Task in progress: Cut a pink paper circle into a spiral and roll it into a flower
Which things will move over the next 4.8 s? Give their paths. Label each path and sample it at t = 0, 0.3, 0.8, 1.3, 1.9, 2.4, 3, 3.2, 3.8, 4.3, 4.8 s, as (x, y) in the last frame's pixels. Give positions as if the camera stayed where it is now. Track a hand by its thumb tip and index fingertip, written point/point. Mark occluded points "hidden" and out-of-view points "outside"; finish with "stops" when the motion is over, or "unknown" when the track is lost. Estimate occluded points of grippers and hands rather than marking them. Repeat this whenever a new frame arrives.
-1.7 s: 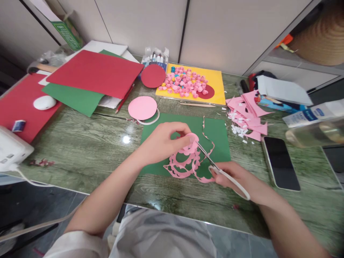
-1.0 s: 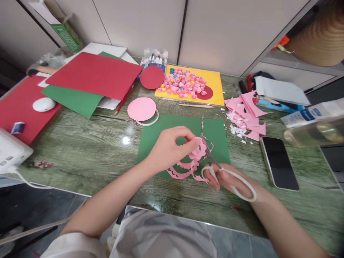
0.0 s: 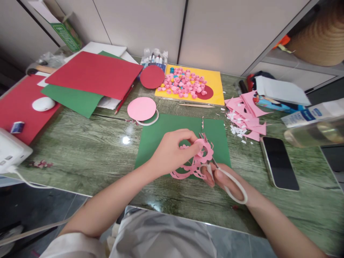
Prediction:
pink scalloped paper spiral: (198, 156) (198, 156) (194, 155) (192, 156) (188, 155) (185, 157) (181, 157) (181, 157) (185, 155) (193, 156) (196, 156)
left hand: (200, 144)/(200, 153) (201, 144)/(199, 152) (198, 141)/(195, 150) (197, 140)/(195, 149) (195, 137)/(194, 144) (194, 142)/(190, 148) (191, 144)/(190, 150) (188, 146)/(189, 151) (196, 142)/(194, 148) (199, 144)/(196, 150) (201, 145)/(198, 150)
right hand: (217, 171)/(216, 185) (215, 172)/(215, 184) (215, 173)/(215, 182) (214, 174)/(215, 183) (212, 178)/(217, 185) (208, 181)/(219, 186) (207, 183)/(223, 186) (207, 184)/(223, 186) (212, 178)/(220, 184) (216, 174)/(212, 185) (214, 172)/(211, 185)

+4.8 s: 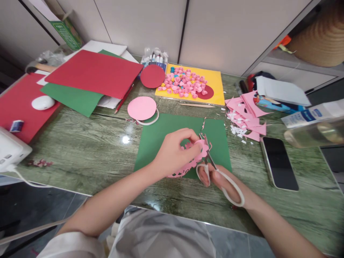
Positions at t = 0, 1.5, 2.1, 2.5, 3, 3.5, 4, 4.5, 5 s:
pink scalloped paper spiral: (196, 156) (189, 156) (189, 154) (189, 153) (185, 152) (182, 153) (185, 153) (188, 155) (189, 154)
thin pink paper offcut strip: (207, 141) (203, 129) (203, 129) (203, 129) (204, 135) (205, 139) stops
left hand: (201, 145)/(199, 150) (199, 145)/(198, 142) (199, 139)/(195, 143) (196, 138)/(194, 143) (195, 136)/(192, 141) (192, 136)/(192, 142) (192, 137)/(192, 143) (194, 141)/(193, 148) (197, 142)/(194, 148)
right hand: (214, 171)/(211, 184) (210, 172)/(215, 181) (210, 171)/(217, 179) (210, 172)/(217, 180) (208, 173)/(217, 180) (204, 174)/(218, 180) (210, 172)/(220, 180) (220, 175)/(221, 184) (215, 173)/(218, 182)

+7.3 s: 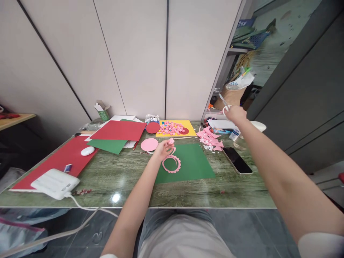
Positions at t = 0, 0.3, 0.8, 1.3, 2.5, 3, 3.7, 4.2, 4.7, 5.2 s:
pink scalloped paper spiral: (171, 156) (172, 154) (179, 153) (177, 155) (182, 165) (182, 164) (180, 165) (179, 167) (180, 164) (180, 164)
white-handled scissors: (226, 105) (220, 119) (203, 152) (205, 153) stops
white tape roll: (152, 150) (152, 150) (152, 150) (152, 150) (152, 150) (152, 150) (152, 150) (152, 150) (156, 149) (167, 154)
left hand: (168, 138)/(172, 139) (170, 138)/(173, 138) (183, 146)/(182, 147) (180, 152)/(181, 152) (183, 183)/(181, 170) (184, 180)/(182, 167) (184, 184)/(182, 171) (160, 163)/(157, 158) (157, 151)/(157, 152) (164, 156)/(163, 158)
right hand: (225, 106)/(226, 104) (219, 125)/(221, 123) (201, 151)/(202, 148) (185, 145)/(179, 147) (194, 166)/(188, 159) (188, 159)/(183, 156) (187, 162)/(183, 156) (188, 180)/(179, 166) (189, 172)/(182, 160) (186, 162)/(181, 154)

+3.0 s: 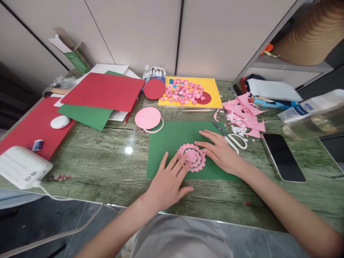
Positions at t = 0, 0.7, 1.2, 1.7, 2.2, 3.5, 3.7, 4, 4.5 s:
white tape roll: (154, 125) (154, 125) (154, 125) (157, 125) (170, 141) (170, 159) (169, 159) (181, 175) (140, 152)
left hand: (194, 189)/(191, 163) (192, 194)/(192, 169) (158, 155)/(155, 144) (156, 133)/(157, 132) (163, 155)/(162, 155) (179, 173)/(180, 175) (178, 174)/(179, 174) (186, 191)/(188, 189) (165, 169)/(164, 156)
right hand: (203, 150)/(196, 144) (201, 154)/(195, 144) (197, 180)/(187, 161) (202, 174)/(194, 155) (202, 171)/(195, 152) (188, 166)/(186, 168) (188, 167)/(187, 170) (199, 161)/(199, 162) (213, 177)/(205, 166)

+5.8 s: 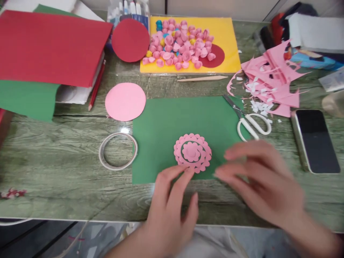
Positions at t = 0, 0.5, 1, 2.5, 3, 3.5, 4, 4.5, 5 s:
pink scalloped paper spiral: (192, 152) (190, 153) (189, 153) (191, 153) (191, 155) (192, 157) (189, 141) (192, 140) (188, 141)
left hand: (190, 195)/(193, 170) (189, 177)/(190, 160) (189, 176)/(189, 161) (191, 174)/(193, 159) (191, 179)/(195, 162) (187, 175)/(193, 168) (199, 133)/(196, 122) (197, 129)/(194, 118) (201, 125)/(199, 116)

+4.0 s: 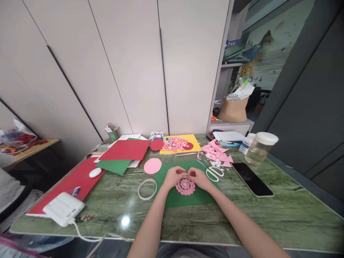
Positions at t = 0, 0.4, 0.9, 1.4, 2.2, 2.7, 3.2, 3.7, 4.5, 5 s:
pink scalloped paper spiral: (185, 185) (186, 184) (183, 182) (182, 179) (182, 174) (184, 177) (184, 178) (185, 176) stops
pointed wooden stick: (186, 154) (186, 154) (186, 154) (183, 157) (200, 154) (199, 158) stops
left hand: (185, 173)/(184, 170) (184, 172)/(183, 169) (184, 168)/(184, 167) (182, 166)/(183, 166) (185, 169)/(183, 168) (188, 170)/(185, 172) (188, 171)/(185, 172) (191, 176)/(186, 170) (191, 174)/(187, 170) (190, 172)/(186, 170)
right hand: (186, 176)/(185, 173) (188, 172)/(187, 170) (188, 157)/(188, 153) (184, 156)/(184, 152) (195, 160)/(194, 160) (194, 160)/(195, 162) (193, 161)/(195, 163) (192, 160)/(196, 163) (191, 163)/(196, 166) (190, 164)/(192, 162)

